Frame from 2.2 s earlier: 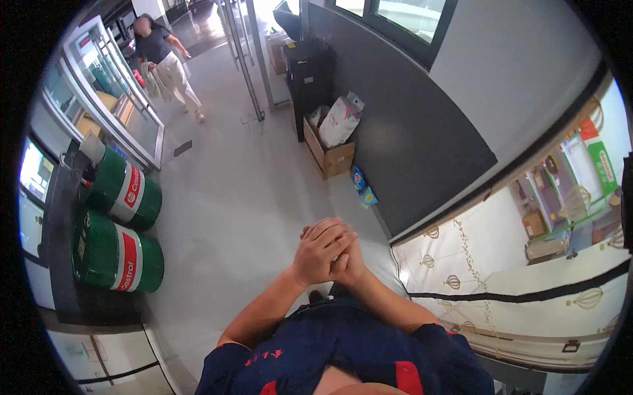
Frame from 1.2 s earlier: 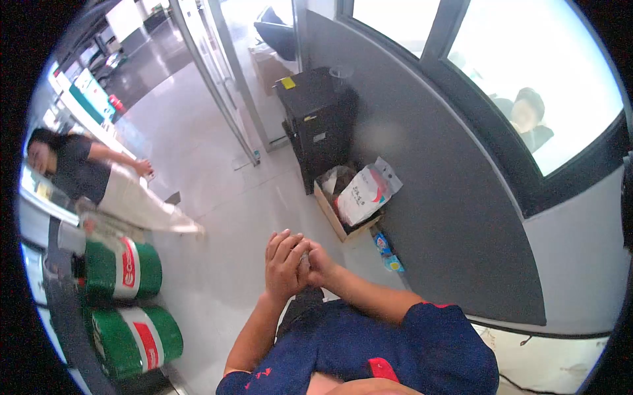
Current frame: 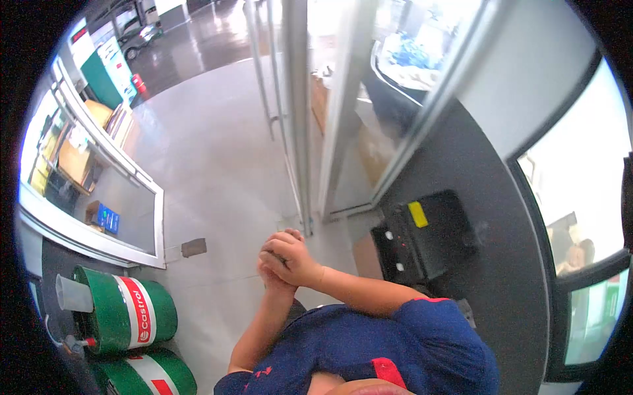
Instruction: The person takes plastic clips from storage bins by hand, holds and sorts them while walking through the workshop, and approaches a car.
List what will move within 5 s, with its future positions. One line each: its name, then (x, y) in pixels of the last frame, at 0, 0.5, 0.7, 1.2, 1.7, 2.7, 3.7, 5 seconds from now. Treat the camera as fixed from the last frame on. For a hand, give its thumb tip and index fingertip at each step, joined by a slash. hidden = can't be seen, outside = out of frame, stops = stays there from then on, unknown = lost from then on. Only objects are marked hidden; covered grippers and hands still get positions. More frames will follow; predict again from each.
bunch of white plastic clips: hidden hidden hidden hidden hidden (261, 13) (309, 1) outside
small white plastic clip: hidden hidden hidden hidden hidden (270, 8) outside hidden
left hand: (258, 249)/(278, 234) (171, 168)/(183, 159) (167, 141)/(175, 137) (163, 81)/(169, 77) (211, 49)/(215, 48) (262, 13)/(266, 11) (309, 1)/(312, 0) outside
right hand: (263, 254)/(266, 251) (160, 162)/(161, 159) (158, 137)/(158, 134) (162, 79)/(160, 78) (203, 35)/(203, 34) (272, 7)/(271, 8) outside outside

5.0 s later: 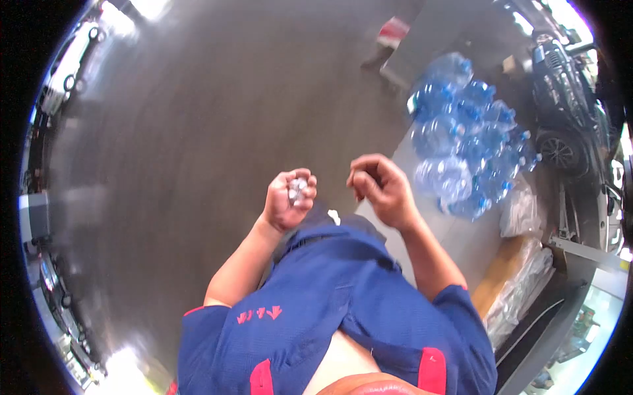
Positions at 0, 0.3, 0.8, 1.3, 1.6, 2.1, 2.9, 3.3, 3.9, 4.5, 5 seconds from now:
bunch of white plastic clips: (298, 191) (318, 39) outside outside outside outside outside outside hidden hidden hidden
left hand: (295, 174)/(306, 174) (320, 31)/(327, 30) outside outside outside outside outside outside outside outside outside
right hand: (359, 176)/(355, 169) (386, 47)/(383, 48) outside outside outside outside outside outside outside outside outside

